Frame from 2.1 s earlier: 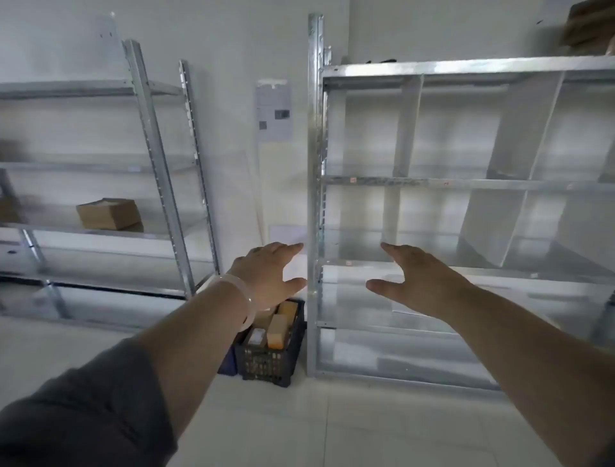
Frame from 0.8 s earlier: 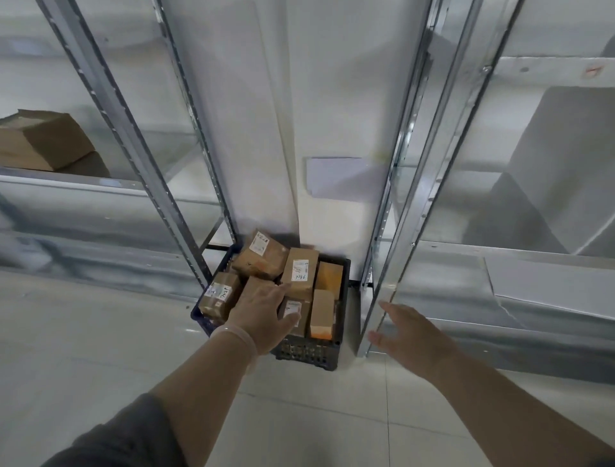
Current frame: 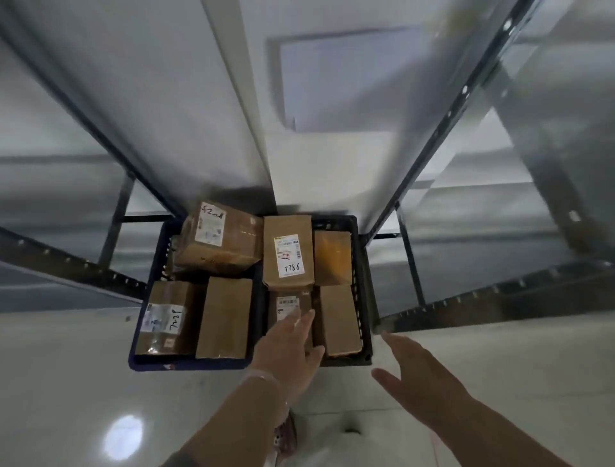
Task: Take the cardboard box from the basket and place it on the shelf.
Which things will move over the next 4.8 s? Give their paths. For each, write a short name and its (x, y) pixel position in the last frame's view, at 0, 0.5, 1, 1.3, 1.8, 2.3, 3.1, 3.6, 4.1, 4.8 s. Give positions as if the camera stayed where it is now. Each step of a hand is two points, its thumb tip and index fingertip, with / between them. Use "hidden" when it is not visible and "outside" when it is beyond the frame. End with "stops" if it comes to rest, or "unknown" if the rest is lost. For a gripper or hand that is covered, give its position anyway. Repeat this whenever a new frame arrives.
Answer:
flat cardboard box marked 4044: (339, 319) (339, 319) (343, 315) (351, 305) (363, 236) hidden hidden hidden hidden hidden
left hand: (324, 341)/(311, 304) (328, 325)/(315, 310) (338, 329)/(342, 319) (342, 316)/(351, 298) (311, 255)/(290, 228) unknown
right hand: (372, 363)/(382, 324) (344, 320)/(351, 309) (333, 315)/(371, 303) (356, 303)/(385, 291) (498, 233)/(452, 189) unknown

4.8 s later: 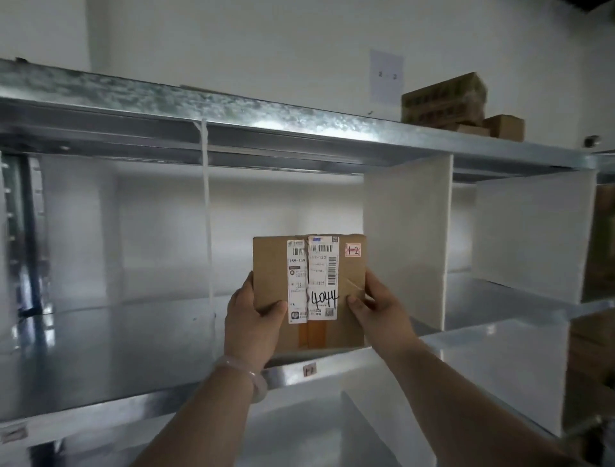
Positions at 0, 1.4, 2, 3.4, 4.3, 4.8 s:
flat cardboard box marked 4044: (309, 291) (276, 294) stops
left hand: (282, 301)/(275, 277) (278, 308)/(251, 280) (94, 424)/(55, 369) outside outside outside
right hand: (348, 289)/(351, 264) (310, 303)/(329, 276) (122, 424)/(159, 354) outside outside outside

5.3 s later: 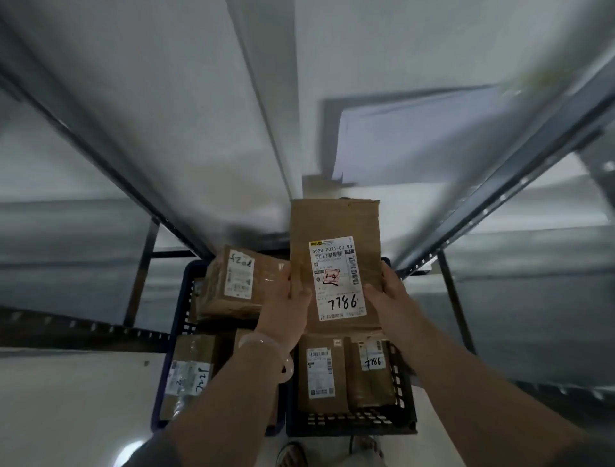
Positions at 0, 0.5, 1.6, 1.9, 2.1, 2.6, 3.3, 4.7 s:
tall cardboard box marked 7786: (335, 266) outside hidden hidden hidden hidden hidden hidden

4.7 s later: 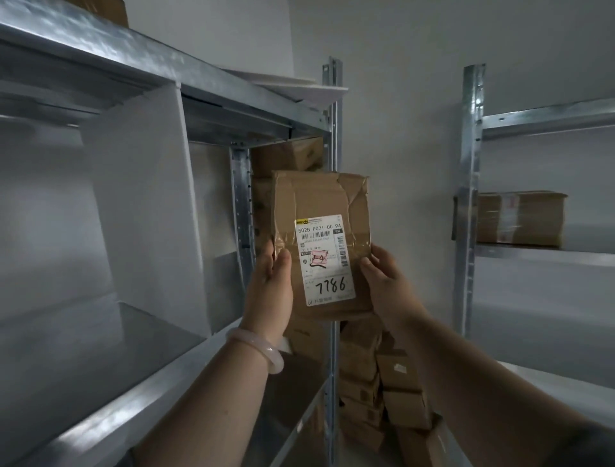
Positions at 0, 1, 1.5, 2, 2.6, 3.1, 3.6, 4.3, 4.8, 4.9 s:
tall cardboard box marked 7786: (322, 246) (223, 239) (218, 241) (229, 241) (229, 241) hidden hidden hidden hidden hidden
left hand: (286, 242)/(280, 227) (206, 245)/(196, 238) (199, 251)/(165, 250) (242, 257)/(227, 247) (235, 339)/(183, 314) unknown
right hand: (364, 260)/(358, 246) (247, 233)/(240, 235) (241, 236)/(236, 230) (265, 243)/(260, 230) (249, 316)/(225, 282) unknown

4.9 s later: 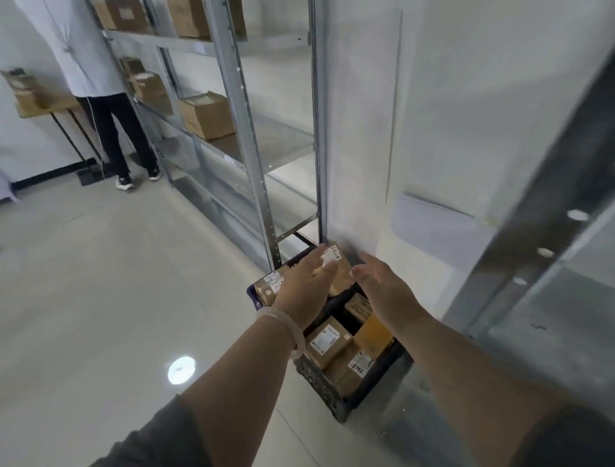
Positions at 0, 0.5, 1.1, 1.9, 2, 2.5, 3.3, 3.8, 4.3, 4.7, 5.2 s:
small orange-taped cardboard box: (375, 334) (375, 334) (375, 334) (372, 332) (371, 331) (369, 281) (324, 70) hidden hidden hidden hidden
left hand: (333, 256)/(328, 239) (340, 228)/(342, 223) (355, 280)/(358, 276) (368, 325)/(368, 317) (366, 319)/(366, 318) (359, 259)/(365, 267) (301, 57)/(342, 60) unknown
right hand: (356, 262)/(350, 254) (375, 244)/(382, 243) (381, 323)/(389, 327) (380, 327)/(383, 336) (384, 329)/(382, 337) (398, 286)/(383, 281) (345, 80)/(371, 53) unknown

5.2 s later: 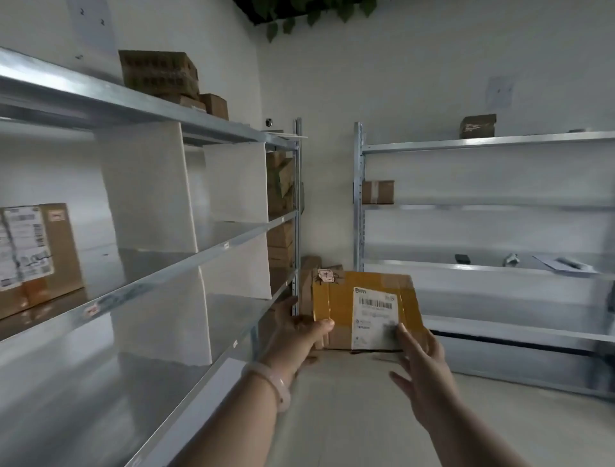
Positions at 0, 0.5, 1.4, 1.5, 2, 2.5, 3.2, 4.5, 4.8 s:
small orange-taped cardboard box: (367, 311) (340, 282) (336, 213) (335, 211) (315, 203) (296, 192) (277, 197) stops
left hand: (337, 320)/(314, 298) (325, 256)/(320, 243) (331, 209)/(325, 208) (330, 209)/(325, 207) (312, 202)/(310, 197) (293, 190)/(287, 186) (276, 197)/(270, 192) (286, 200)/(279, 196) (293, 202)/(281, 201)
right hand: (395, 327)/(410, 324) (339, 260)/(340, 256) (341, 201)/(341, 198) (342, 195)/(342, 190) (320, 185)/(317, 187) (303, 186)/(298, 183) (285, 191)/(280, 194) (285, 197)/(281, 193) (288, 201)/(284, 198)

